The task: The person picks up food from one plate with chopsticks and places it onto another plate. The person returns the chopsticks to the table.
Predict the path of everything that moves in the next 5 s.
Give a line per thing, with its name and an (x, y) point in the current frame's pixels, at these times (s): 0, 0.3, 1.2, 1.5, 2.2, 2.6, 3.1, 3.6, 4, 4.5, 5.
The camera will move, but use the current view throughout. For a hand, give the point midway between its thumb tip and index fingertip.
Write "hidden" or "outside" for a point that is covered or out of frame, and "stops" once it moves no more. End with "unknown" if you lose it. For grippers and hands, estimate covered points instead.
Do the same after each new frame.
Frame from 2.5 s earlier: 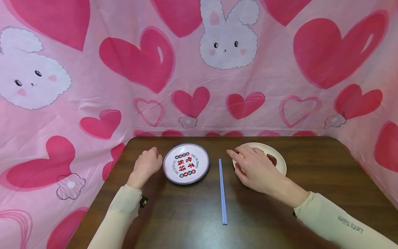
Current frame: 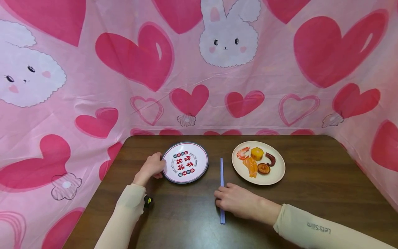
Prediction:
pair of light blue chopsticks: (222, 190) (223, 190) (222, 192) (221, 193) (221, 193) (222, 194) (228, 193) (238, 183) (241, 172) (242, 171) (239, 179)
right hand: (223, 209) (223, 209) (219, 210) (217, 210) (213, 206) (217, 208) (220, 204) (228, 186) (233, 176) (231, 179) (228, 184)

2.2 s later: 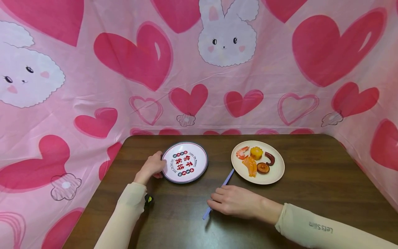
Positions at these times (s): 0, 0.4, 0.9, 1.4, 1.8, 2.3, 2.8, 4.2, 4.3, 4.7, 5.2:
pair of light blue chopsticks: (220, 192) (221, 193) (228, 192) (237, 182) (240, 171) (240, 170) (238, 178) (238, 171) (237, 171) (238, 170) (239, 177)
right hand: (213, 206) (216, 207) (219, 203) (227, 185) (232, 176) (230, 179) (227, 184) (228, 181) (227, 180) (231, 174) (227, 181)

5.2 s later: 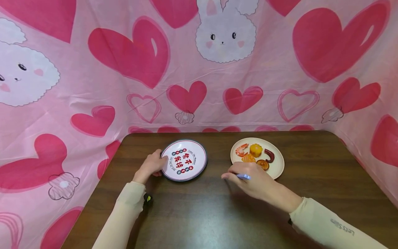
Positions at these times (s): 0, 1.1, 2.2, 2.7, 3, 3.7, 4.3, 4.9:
pair of light blue chopsticks: (238, 176) (238, 180) (258, 168) (264, 165) (271, 162) (283, 160) stops
left hand: (164, 156) (163, 158) (162, 164) stops
right hand: (226, 180) (226, 185) (246, 171) (256, 165) (262, 161) (278, 153) stops

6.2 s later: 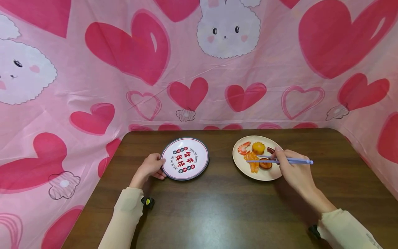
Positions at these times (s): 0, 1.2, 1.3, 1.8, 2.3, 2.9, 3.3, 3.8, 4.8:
pair of light blue chopsticks: (280, 160) (281, 161) (281, 161) (283, 162) (283, 165) (286, 165) (285, 165) (286, 164) (290, 165)
right hand: (276, 155) (278, 155) (278, 155) (280, 155) (282, 156) (285, 156) (284, 157) (286, 156) (292, 155)

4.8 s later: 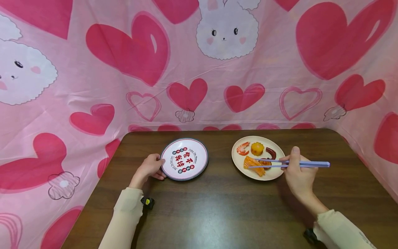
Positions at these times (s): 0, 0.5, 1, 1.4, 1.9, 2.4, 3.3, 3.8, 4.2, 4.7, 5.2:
pair of light blue chopsticks: (289, 164) (288, 162) (283, 158) (281, 157) (280, 155) (277, 153) (265, 148) (254, 147) (248, 147) (242, 146) (234, 146)
orange salmon slice: (254, 166) (252, 164) (249, 161) (247, 160) (245, 157) (242, 155) (231, 152) (222, 151) (218, 152) (213, 151) (208, 152)
right hand: (290, 154) (289, 153) (285, 149) (283, 148) (282, 146) (277, 143) (265, 139) (255, 138) (249, 137) (241, 137) (234, 137)

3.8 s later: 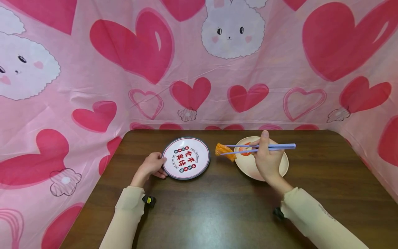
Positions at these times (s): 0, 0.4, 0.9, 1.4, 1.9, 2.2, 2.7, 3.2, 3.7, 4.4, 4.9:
pair of light blue chopsticks: (258, 148) (252, 147) (245, 146) (238, 146) (231, 147) (227, 147) (221, 147) (219, 148) (217, 148) (214, 151) (212, 152)
orange salmon slice: (225, 151) (221, 152) (215, 151) (210, 152) (205, 154) (203, 156) (194, 160) (189, 159) (189, 159) (188, 159) (186, 160)
right hand: (259, 139) (252, 138) (245, 137) (237, 137) (230, 137) (226, 139) (219, 139) (216, 141) (214, 142) (210, 145) (209, 147)

